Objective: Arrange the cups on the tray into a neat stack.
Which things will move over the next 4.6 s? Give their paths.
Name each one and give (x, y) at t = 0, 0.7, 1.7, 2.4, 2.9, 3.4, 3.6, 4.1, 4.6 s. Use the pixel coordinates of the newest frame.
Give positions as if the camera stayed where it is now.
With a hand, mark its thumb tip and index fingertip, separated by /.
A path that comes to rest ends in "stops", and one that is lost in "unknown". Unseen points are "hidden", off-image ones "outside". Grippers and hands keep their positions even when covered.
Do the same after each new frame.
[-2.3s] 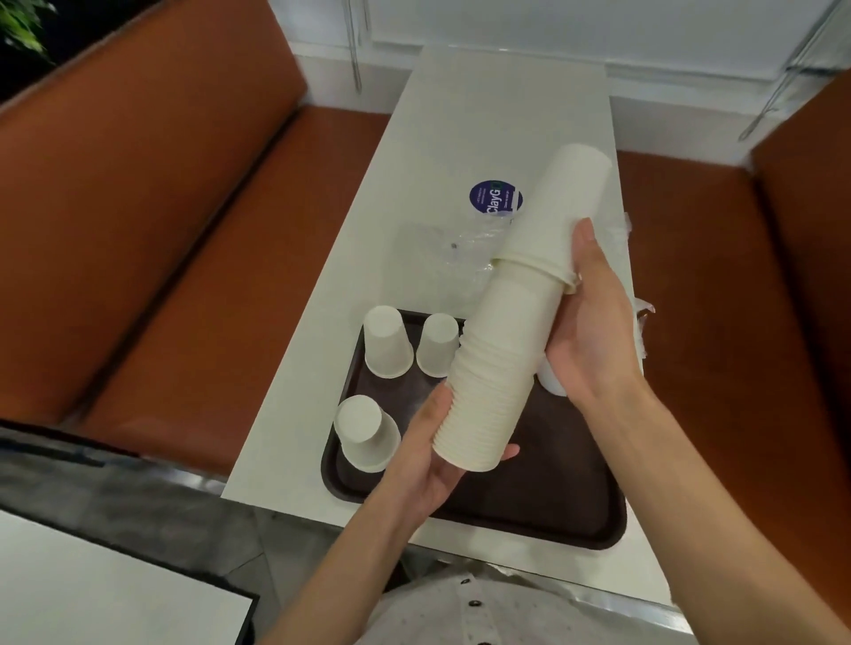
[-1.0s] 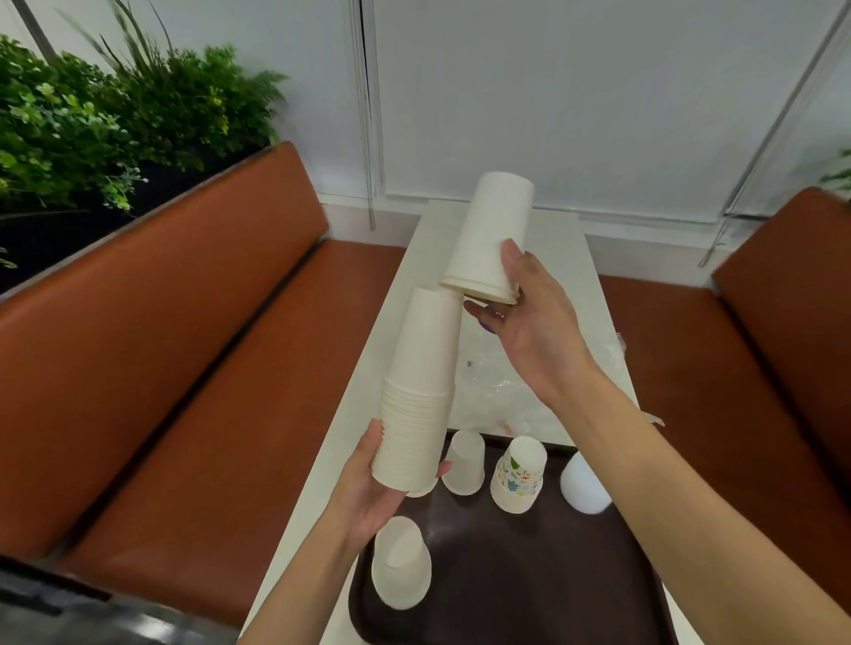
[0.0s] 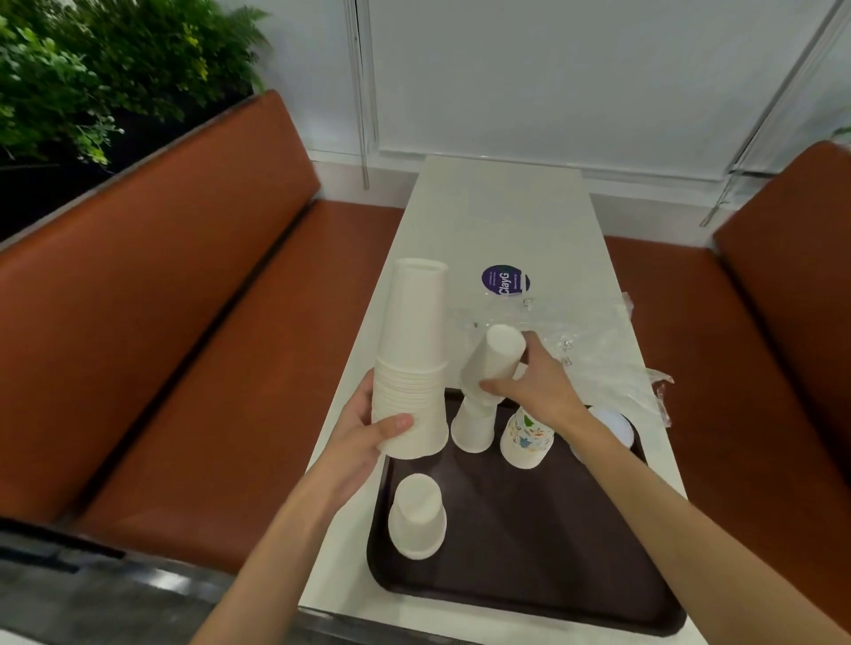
tall stack of white paper cups: (412, 362) (395, 359) (447, 389) (409, 380) (393, 374) (439, 388) (448, 391) (436, 399) (405, 388)
white paper cup: (492, 363) (469, 424) (480, 420) (480, 420) hidden hidden hidden hidden hidden
white paper cup: hidden hidden (490, 266) (510, 315) (476, 418) (486, 416) (486, 416) (486, 416) hidden
white paper cup: hidden hidden hidden hidden hidden (464, 328) (477, 327) (544, 279) (483, 415)
left hand: (417, 426)/(408, 367) (405, 421)/(396, 367) (445, 412)/(438, 381) (411, 435)/(408, 381) (392, 432)/(393, 378) (441, 417)/(435, 386) (451, 416)/(442, 390) (429, 436)/(429, 400) (403, 432)/(404, 392)
right hand: (479, 384)/(504, 343) (469, 414)/(460, 391) (487, 291)/(500, 255) (493, 343)/(522, 303) (475, 410)/(488, 358) (458, 333)/(467, 307) (463, 343)/(478, 306) (531, 294)/(547, 269) (478, 408)/(496, 357)

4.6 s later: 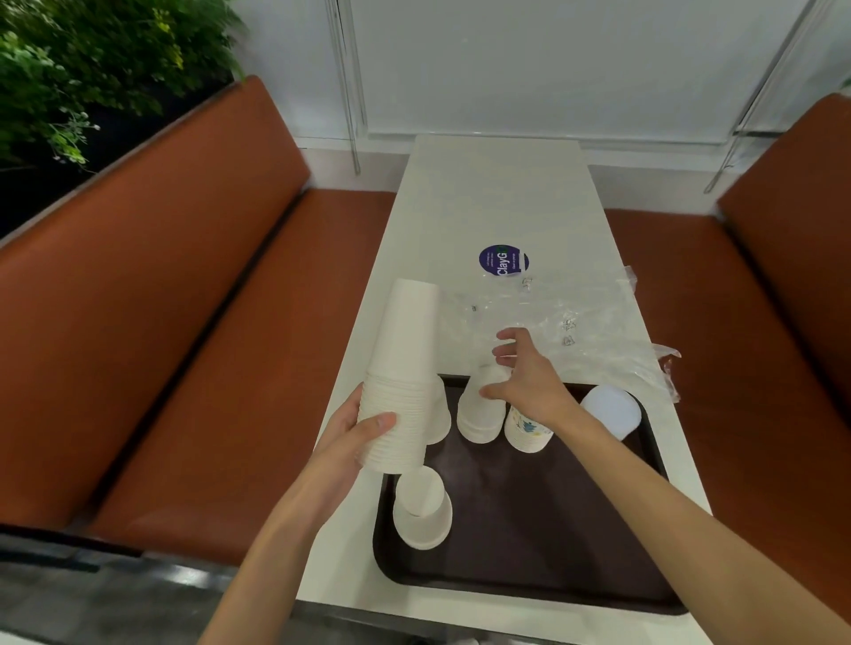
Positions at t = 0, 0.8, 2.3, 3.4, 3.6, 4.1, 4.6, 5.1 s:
tall stack of white paper cups: (400, 379) (439, 368) (411, 382) (449, 388) (453, 384) (453, 382) (425, 393) (415, 382)
white paper cup: hidden hidden (491, 369) (493, 408) (493, 408) (493, 408) (493, 408) hidden
white paper cup: hidden hidden hidden (466, 324) (467, 322) (475, 319) (514, 318) (481, 379)
left hand: (399, 426)/(400, 382) (438, 419)/(437, 378) (407, 424)/(412, 384) (446, 410)/(441, 380) (453, 379)/(456, 373) (451, 374)/(453, 369) (420, 391)/(443, 401) (402, 382)/(421, 387)
right hand: (479, 394)/(495, 341) (535, 418)/(531, 372) (478, 382)/(498, 339) (467, 328)/(468, 294) (467, 329)/(469, 292) (481, 322)/(485, 289) (510, 321)/(534, 283) (477, 388)/(487, 345)

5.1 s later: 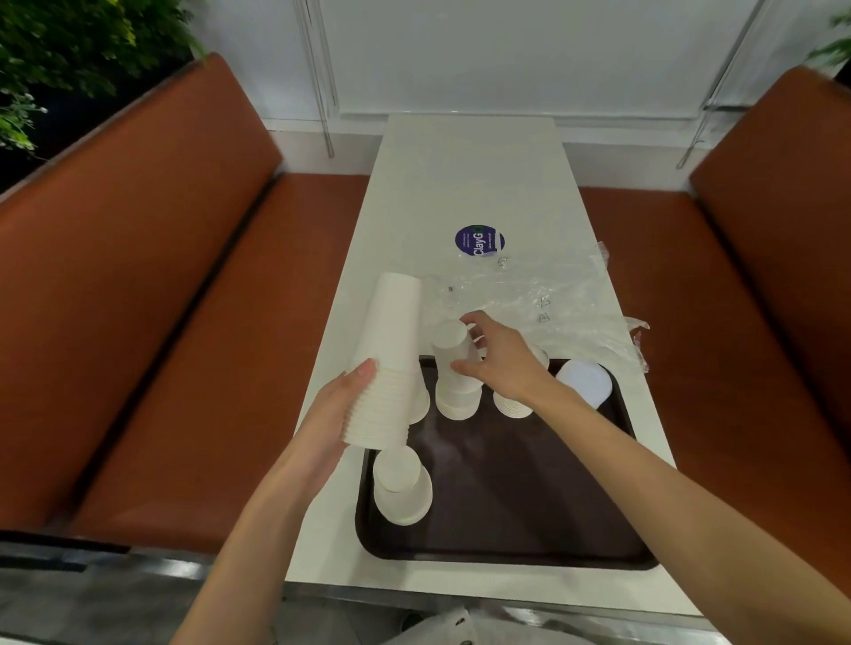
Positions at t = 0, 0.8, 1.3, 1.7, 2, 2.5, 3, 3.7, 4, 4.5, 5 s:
tall stack of white paper cups: (386, 362) (417, 383) (386, 363) (386, 366) (396, 368) (418, 385) (389, 367) (396, 367) (412, 375) (402, 377) (402, 359)
white paper cup: (455, 356) (462, 383) (462, 383) hidden hidden hidden hidden hidden hidden hidden hidden
white paper cup: hidden (441, 296) (471, 307) (458, 376) (460, 380) (460, 380) hidden hidden hidden hidden hidden
white paper cup: hidden hidden hidden hidden hidden (462, 280) (464, 332) (455, 378) (458, 376) (458, 376) hidden
white paper cup: hidden hidden hidden hidden hidden hidden hidden hidden (423, 331) (492, 280) (459, 375)
left hand: (371, 361)/(394, 366) (411, 355)/(421, 369) (376, 356)/(393, 363) (373, 359)/(390, 369) (385, 358)/(400, 370) (410, 370)/(422, 384) (379, 357)/(394, 372) (387, 358)/(398, 372) (413, 357)/(415, 374) (402, 363)/(406, 376) (393, 349)/(409, 360)
right hand: (451, 366)/(460, 323) (446, 290)/(442, 286) (461, 313)/(486, 278) (450, 362)/(455, 321) (442, 343)/(448, 322) (471, 261)/(466, 260) (454, 340)/(473, 299) (456, 362)/(452, 345) (441, 312)/(431, 311) (502, 258)/(506, 243) (457, 350)/(459, 315)

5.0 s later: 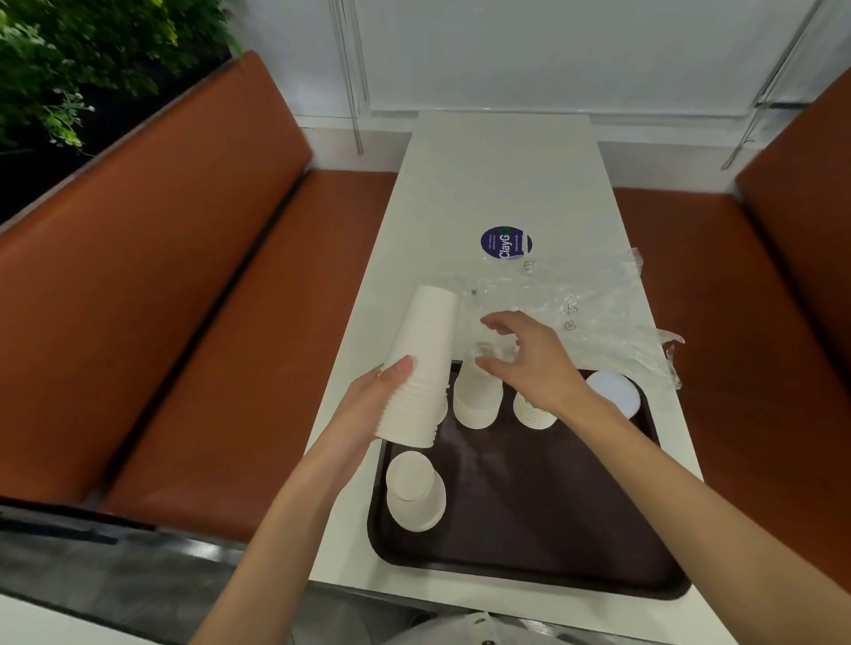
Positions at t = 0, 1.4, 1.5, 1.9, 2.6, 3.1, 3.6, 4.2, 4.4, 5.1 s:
tall stack of white paper cups: (420, 367) (416, 369) (420, 368) (428, 358) (449, 399) (408, 372) (423, 368) (433, 386) (413, 375) (451, 393)
white paper cup: hidden (486, 343) (483, 361) (480, 383) (492, 394) hidden hidden hidden hidden hidden
white paper cup: hidden hidden hidden hidden (482, 305) (490, 342) (484, 380) (485, 384) hidden hidden
white paper cup: hidden hidden hidden hidden hidden hidden hidden (535, 293) (505, 326) (488, 396)
left hand: (411, 358)/(427, 367) (419, 372)/(411, 353) (427, 371)/(414, 352) (436, 360)/(416, 343) (460, 391)/(445, 361) (418, 381)/(407, 357) (429, 374)/(422, 359) (444, 395)/(434, 372) (421, 379)/(415, 367) (451, 377)/(450, 374)
right hand: (477, 359)/(481, 322) (483, 347)/(504, 311) (476, 367)/(491, 325) (474, 371)/(480, 334) (481, 296)/(483, 285) (480, 353)/(502, 303) (470, 361)/(477, 333) (530, 275)/(556, 251) (485, 322)/(516, 282) (466, 338)/(466, 321)

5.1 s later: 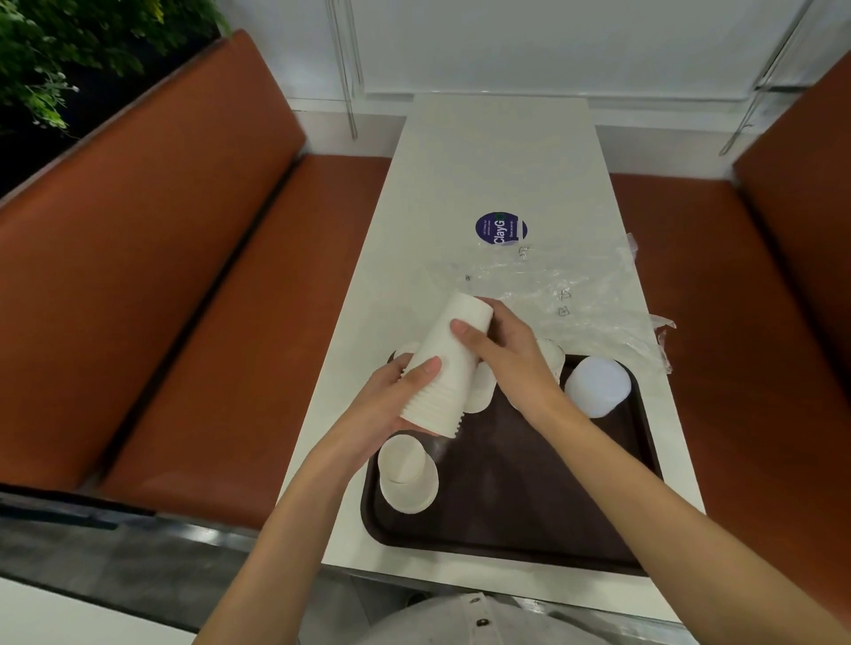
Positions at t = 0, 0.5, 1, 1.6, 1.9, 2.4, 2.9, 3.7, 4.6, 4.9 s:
tall stack of white paper cups: (441, 376) (411, 362) (418, 363) (421, 374) (407, 363) (433, 360) (450, 351) (460, 333) (418, 322) (467, 346)
white paper cup: (456, 339) (512, 285) (474, 363) (474, 363) hidden hidden hidden hidden hidden hidden
white paper cup: hidden hidden hidden (497, 271) (479, 326) (479, 349) hidden hidden hidden hidden
white paper cup: hidden hidden hidden hidden hidden hidden (455, 314) (515, 296) (478, 344) hidden
left hand: (442, 360)/(442, 357) (411, 367)/(408, 359) (412, 364)/(418, 363) (422, 375)/(426, 371) (406, 364)/(412, 359) (427, 360)/(440, 362) (448, 360)/(452, 355) (461, 360)/(441, 335) (415, 337)/(412, 335) (466, 354)/(459, 343)
right hand: (456, 321)/(457, 304) (506, 277)/(537, 239) (470, 338)/(486, 300) (504, 254)/(524, 224) (474, 330)/(489, 286) (476, 308)/(481, 279) (458, 304)/(463, 281) (527, 280)/(512, 288) (475, 352)/(485, 294) (479, 308)/(484, 285)

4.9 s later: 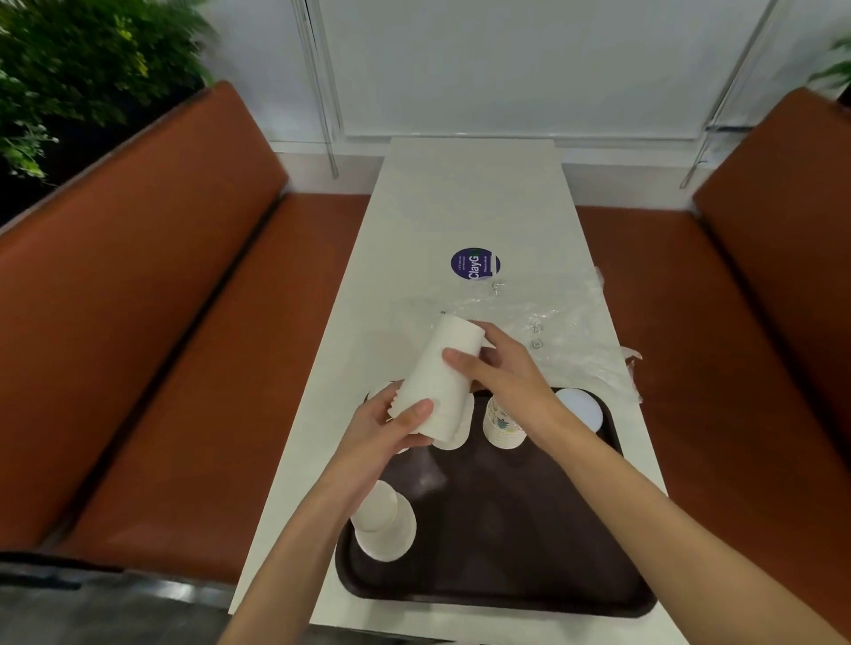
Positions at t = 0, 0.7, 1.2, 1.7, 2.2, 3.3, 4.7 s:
tall stack of white paper cups: (435, 390) (393, 391) (406, 372) (418, 393) (382, 386) (451, 372) (447, 381)
white paper cup: (449, 356) (475, 336) (452, 383) hidden hidden hidden hidden
white paper cup: hidden hidden hidden (498, 309) (447, 373) hidden hidden
short stack of wide white paper cups: (382, 521) (382, 521) (382, 521) (382, 521) (382, 521) (382, 521) (423, 489)
left hand: (432, 399)/(428, 385) (384, 414)/(383, 398) (396, 396)/(395, 376) (412, 410)/(402, 389) (378, 404)/(373, 391) (466, 389)/(437, 331) (370, 536)/(364, 508)
right hand: (444, 352)/(451, 327) (470, 335)/(493, 299) (455, 352)/(461, 323) (502, 304)/(499, 299) (438, 389)/(453, 346) (446, 383)/(461, 332) (400, 530)/(420, 488)

